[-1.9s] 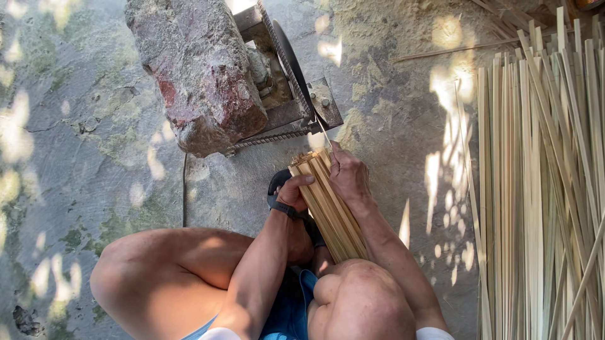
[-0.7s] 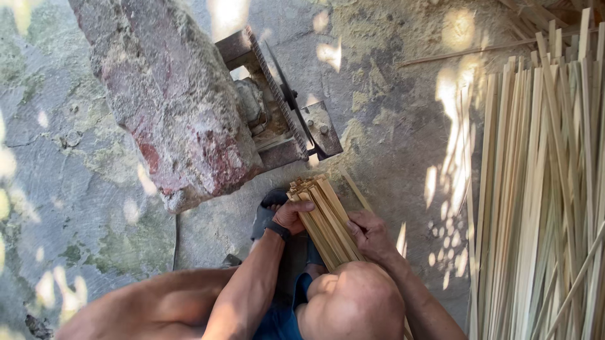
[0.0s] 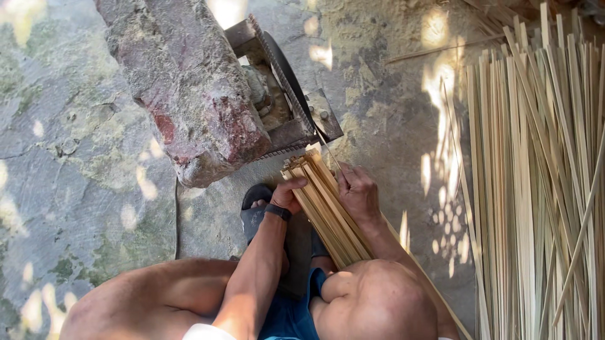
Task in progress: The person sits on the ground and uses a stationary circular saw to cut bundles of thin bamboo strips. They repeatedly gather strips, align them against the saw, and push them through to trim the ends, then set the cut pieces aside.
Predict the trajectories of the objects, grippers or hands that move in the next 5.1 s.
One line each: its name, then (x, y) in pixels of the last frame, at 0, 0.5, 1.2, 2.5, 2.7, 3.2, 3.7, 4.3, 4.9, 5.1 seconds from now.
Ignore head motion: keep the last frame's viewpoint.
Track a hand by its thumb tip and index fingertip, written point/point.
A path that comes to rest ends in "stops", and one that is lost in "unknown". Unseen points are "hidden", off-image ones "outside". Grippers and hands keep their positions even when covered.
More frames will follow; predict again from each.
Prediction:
thin bamboo strip: (338, 167) (333, 155) hidden hidden hidden hidden hidden hidden hidden hidden
thin bamboo strip: hidden hidden hidden (347, 181) (337, 172) (355, 194) hidden hidden hidden hidden
thin bamboo strip: hidden hidden hidden hidden hidden hidden (344, 186) (330, 159) hidden hidden
right hand: (341, 172)/(341, 161) (335, 160)/(336, 160) (343, 178)/(343, 167) (350, 194)/(352, 186) (340, 177)/(341, 167) (346, 198)/(352, 183) (350, 199)/(351, 187) (336, 169)/(336, 172) (355, 201)/(356, 192) (350, 199)/(349, 184)

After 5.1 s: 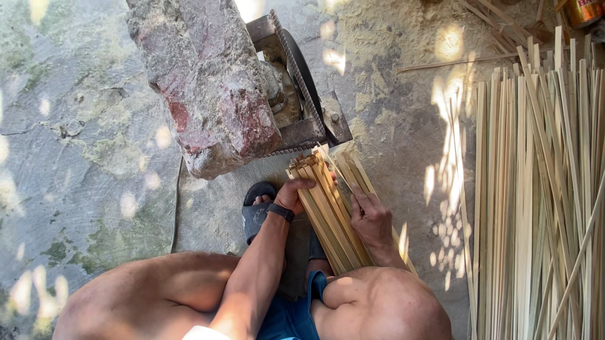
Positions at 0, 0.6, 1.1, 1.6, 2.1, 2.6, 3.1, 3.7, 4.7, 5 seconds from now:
thin bamboo strip: (346, 183) (339, 161) hidden hidden hidden hidden hidden hidden hidden hidden
thin bamboo strip: hidden hidden (339, 194) (338, 154) hidden hidden hidden hidden hidden hidden
thin bamboo strip: hidden hidden hidden hidden (341, 197) (347, 172) (358, 187) hidden hidden hidden
left hand: (312, 184)/(327, 165) (315, 181)/(328, 174) (318, 180)/(329, 167) (316, 176)/(327, 166) (318, 178)/(327, 161) (316, 180)/(325, 170) (317, 179)/(329, 167) (316, 177)/(327, 168) (317, 181)/(325, 177) (319, 181)/(330, 165)
right hand: (356, 200)/(356, 185) (342, 171)/(342, 161) (349, 211)/(350, 201) (339, 162)/(340, 154) (348, 210)/(353, 198) (351, 185)/(352, 172) (355, 199)/(359, 184) (345, 173)/(346, 163) (359, 209)/(359, 205) (347, 214)/(352, 203)

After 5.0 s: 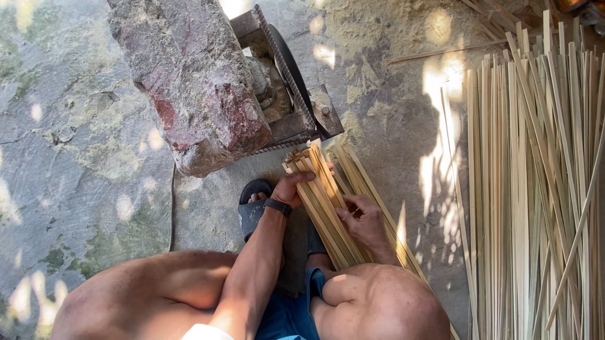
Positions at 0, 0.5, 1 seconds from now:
thin bamboo strip: (337, 195) (342, 193) (348, 175)
left hand: (312, 176)/(323, 159) (315, 175)/(322, 172) (311, 178)/(318, 174)
right hand: (341, 208)/(347, 197) (348, 209)/(351, 201) (351, 189)/(352, 174)

